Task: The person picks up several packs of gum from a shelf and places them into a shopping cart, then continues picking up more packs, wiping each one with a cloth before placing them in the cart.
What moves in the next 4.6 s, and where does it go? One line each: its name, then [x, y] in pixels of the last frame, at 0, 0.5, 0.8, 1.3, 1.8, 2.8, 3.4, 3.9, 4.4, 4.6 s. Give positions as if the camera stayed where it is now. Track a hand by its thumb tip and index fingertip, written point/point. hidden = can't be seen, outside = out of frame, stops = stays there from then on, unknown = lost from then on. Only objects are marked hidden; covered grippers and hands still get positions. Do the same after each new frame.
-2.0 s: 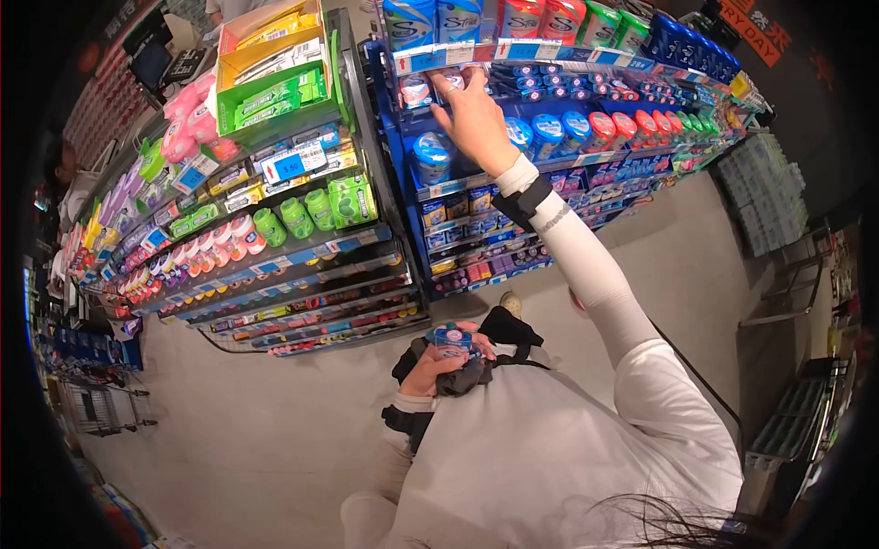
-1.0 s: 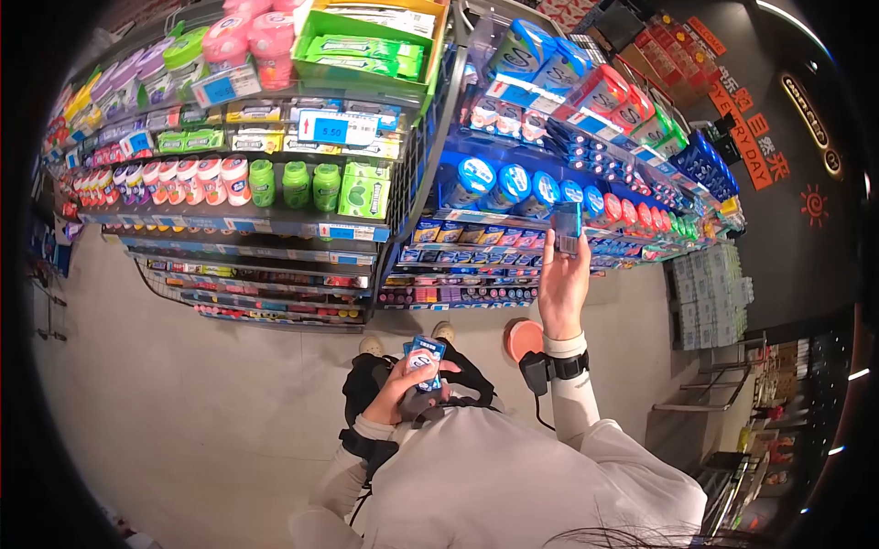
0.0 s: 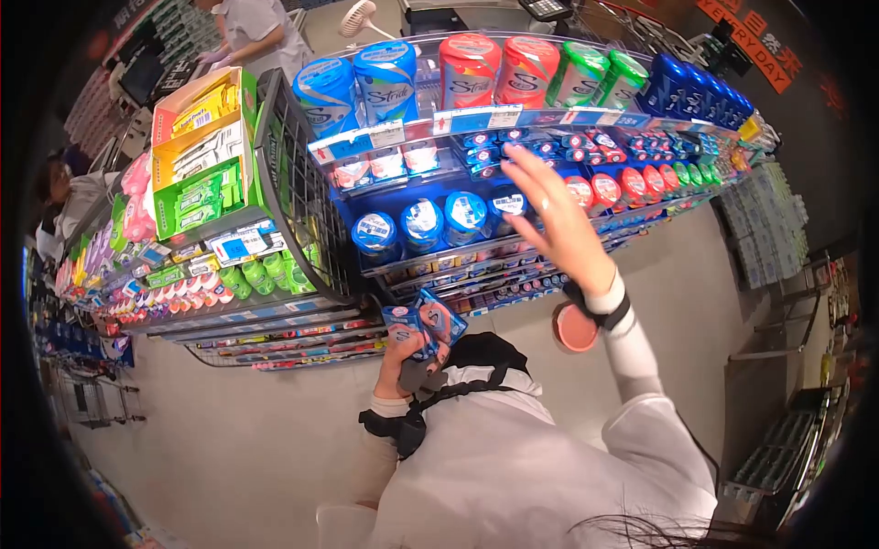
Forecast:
bunch of blue gum packs: [416, 325] [435, 320] [449, 316] [442, 316] [436, 311] [433, 328] [419, 318] [410, 319] [407, 311] [410, 311]
blue and pink gum pack: [439, 318] [454, 306] [468, 306] [462, 308] [455, 306] [453, 326] [440, 316] [432, 317] [428, 307] [430, 305]
left hand: [412, 337]/[428, 321] [438, 332]/[448, 314] [451, 329]/[459, 308] [443, 331]/[453, 308] [433, 329]/[446, 313] [426, 339]/[443, 326] [415, 331]/[432, 316] [402, 335]/[418, 319] [403, 326]/[416, 310] [408, 325]/[421, 313]
right hand: [511, 220]/[505, 171] [496, 180]/[487, 136] [497, 175]/[492, 131] [493, 179]/[490, 134] [441, 205]/[424, 171] [424, 178]/[420, 142] [425, 180]/[414, 152] [439, 180]/[425, 151] [443, 185]/[430, 165] [442, 194]/[428, 170]

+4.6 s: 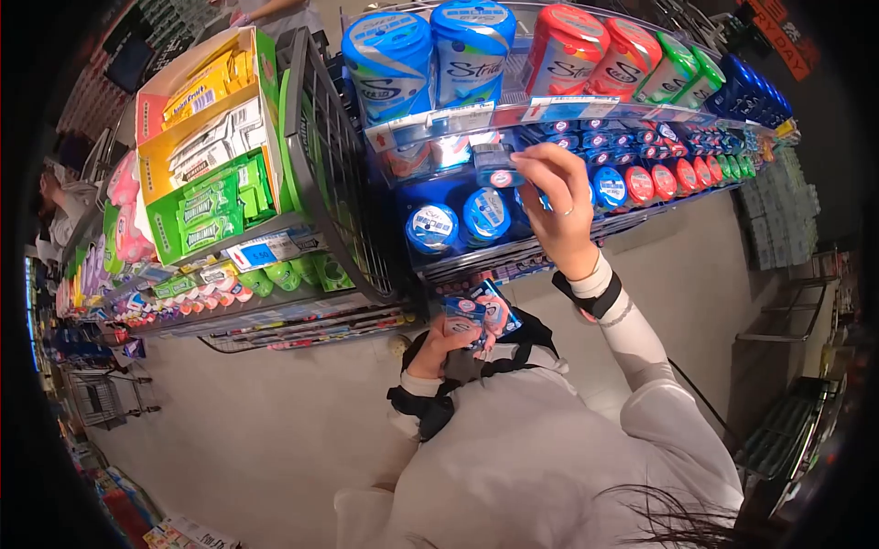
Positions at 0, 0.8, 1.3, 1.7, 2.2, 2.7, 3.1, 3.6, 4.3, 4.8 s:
bunch of blue gum packs: [474, 314] [452, 312] [458, 332] [451, 346] [452, 342] [456, 340] [457, 338] [465, 334] stops
blue and pink gum pack: [496, 165] [491, 311] hidden hidden hidden hidden hidden hidden hidden hidden
blue and pink gum pack: [484, 140] [484, 140] [484, 140] [483, 138] [490, 139] [497, 140] [502, 141] [486, 146] [517, 235] [510, 219]
left hand: [474, 332]/[484, 315] [467, 321]/[457, 290] [459, 348]/[465, 320] [449, 367]/[460, 326] [450, 363]/[462, 331] [456, 360]/[466, 327] [455, 358]/[465, 326] [461, 353]/[471, 323] stops
right hand: [523, 190]/[517, 166] [495, 305]/[490, 279] [477, 312]/[469, 284] [472, 145]/[479, 115] [456, 143]/[482, 132] [452, 142]/[467, 130] [490, 136]/[494, 124] [492, 155]/[502, 129] [537, 202]/[530, 173] [517, 197]/[515, 172]

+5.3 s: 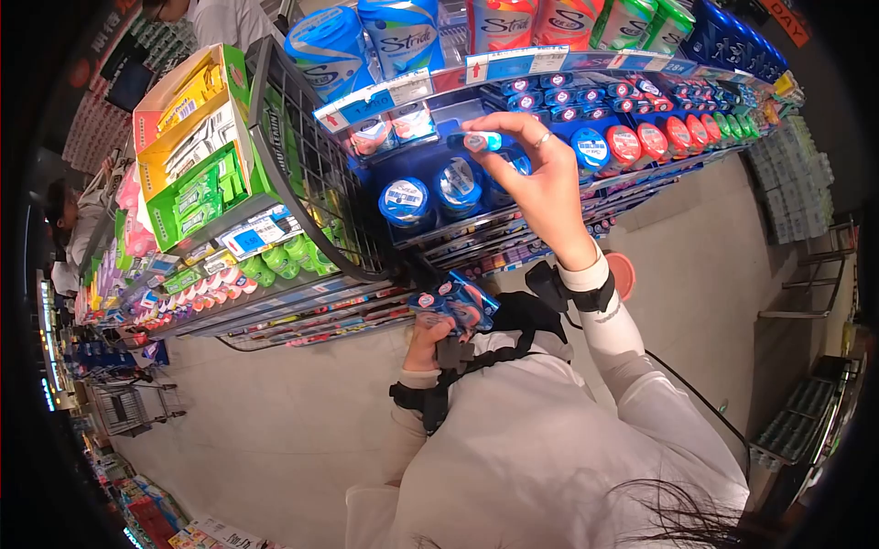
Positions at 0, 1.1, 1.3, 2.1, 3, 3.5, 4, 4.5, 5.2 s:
bunch of blue gum packs: [455, 303] [456, 305] [443, 303] [410, 326] [397, 344] [423, 344] [402, 346] [382, 347] [380, 341]
blue and pink gum pack: [477, 141] [451, 132] [480, 147] [463, 293] [400, 323] hidden hidden hidden hidden
pair of blue gum packs: [413, 124] [413, 124] [413, 124] [413, 124] [413, 124] [413, 124] [414, 125] [414, 127] [440, 120]
left hand: [445, 325]/[456, 299] [450, 328]/[456, 291] [437, 324]/[442, 288] [399, 347]/[412, 306] [399, 374]/[406, 331] [413, 377]/[427, 339] [392, 379]/[407, 343] [373, 384]/[391, 341] [372, 375]/[388, 337]
right hand: [480, 155]/[481, 124] [474, 144]/[456, 118] [486, 156]/[484, 123] [459, 303]/[453, 279] [418, 333]/[402, 305] [411, 182]/[404, 142] [399, 106]/[407, 104] [404, 108]/[407, 103] [448, 81]/[449, 72]

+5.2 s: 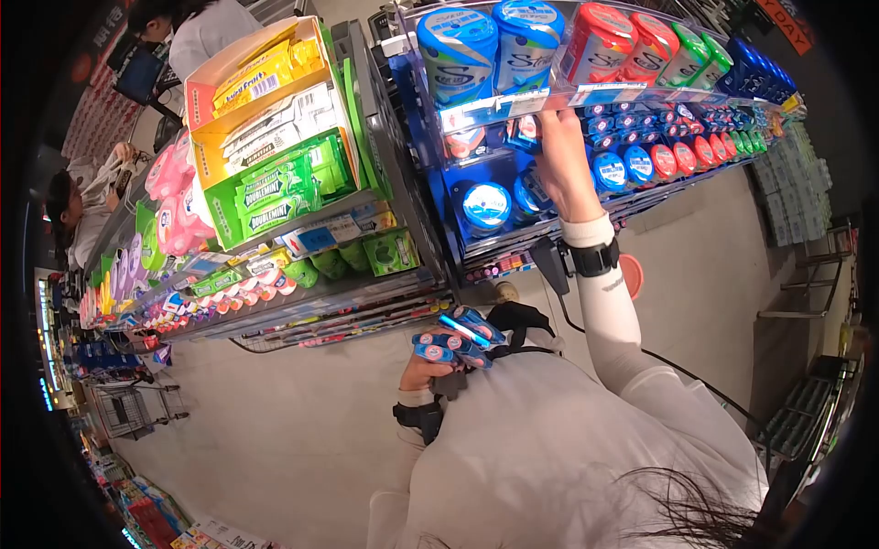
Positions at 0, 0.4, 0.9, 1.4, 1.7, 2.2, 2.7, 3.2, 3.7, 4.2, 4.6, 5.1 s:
pair of blue gum packs: [523, 132] [553, 169] [518, 145] [535, 134] [542, 144] [546, 139] [570, 141] stops
pair of blue gum packs: [464, 141] [464, 141] [464, 141] [464, 141] [464, 141] [464, 141] [464, 141] [459, 146] [463, 144] [482, 139] [490, 138] [480, 136]
right hand: [539, 97]/[533, 87] [546, 181]/[546, 153] [523, 157]/[521, 123] [537, 152]/[529, 117] [556, 152]/[537, 117] [554, 157]/[543, 112] [509, 182]/[503, 139] [451, 133]/[453, 124] [454, 134]/[461, 113] [479, 134]/[486, 123] [480, 137]/[499, 117] [456, 132]/[480, 114]

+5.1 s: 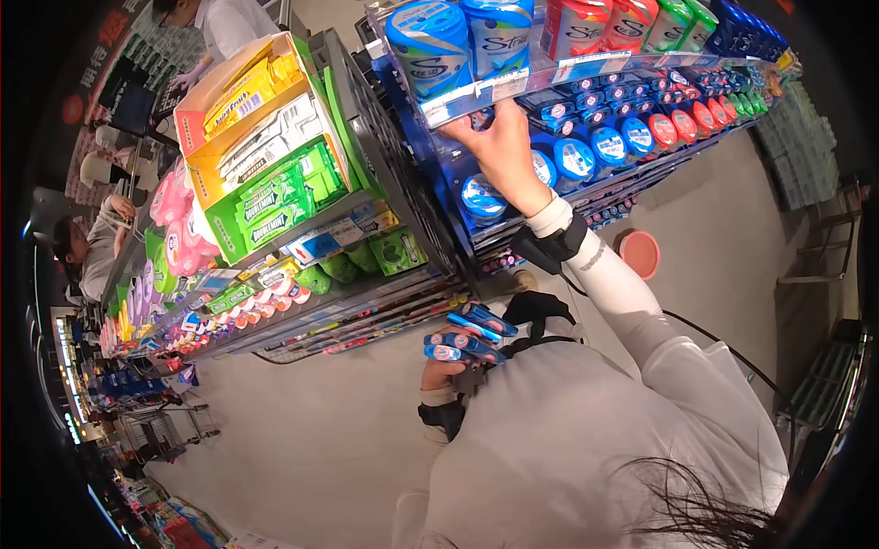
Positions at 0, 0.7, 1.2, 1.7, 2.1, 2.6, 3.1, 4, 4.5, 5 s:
bunch of blue gum packs: [468, 335] [470, 335] [470, 335] [476, 334] [475, 332] [477, 332] [481, 332] [489, 330] stops
pair of blue gum packs: [468, 125] [464, 150] stops
left hand: [460, 368]/[466, 333] [459, 368]/[471, 334] [463, 369]/[470, 331] [470, 366]/[477, 333] [469, 368]/[479, 327] [471, 365]/[482, 330] [474, 367]/[486, 329] [483, 365]/[495, 315] [482, 364]/[487, 330] [483, 363]/[489, 327]
right hand: [444, 124]/[466, 103] [475, 155]/[461, 126] [489, 161]/[473, 118] [491, 120]/[479, 106] [491, 118]/[476, 102] [490, 138]/[481, 117] [497, 138]/[499, 103] [535, 141]/[512, 116] [534, 141]/[510, 113] [500, 154]/[481, 120]

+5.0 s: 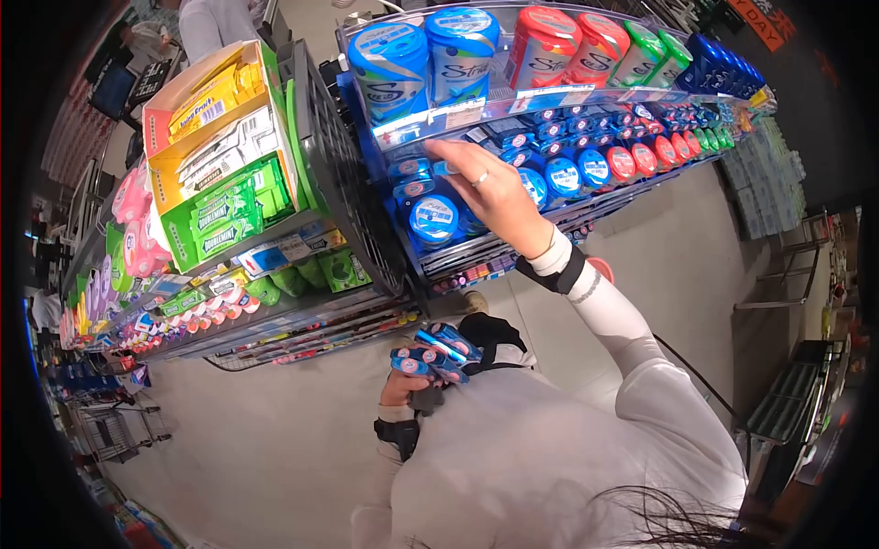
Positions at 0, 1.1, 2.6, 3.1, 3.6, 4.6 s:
bunch of blue gum packs: [434, 354] [437, 351] [459, 338] [469, 338] [469, 336] [473, 315]
blue gum pack: [444, 166] [451, 158] [451, 158] [451, 158] [443, 158] [472, 159]
left hand: [426, 384]/[433, 349] [428, 382]/[435, 346] [448, 365]/[458, 329] [462, 363]/[468, 330] [464, 366]/[470, 326] [475, 339]/[477, 300]
right hand: [450, 181]/[434, 146] [489, 178]/[480, 134] [451, 184]/[433, 146] [514, 154]/[499, 133] [478, 171]/[456, 151] [512, 286]/[499, 272]

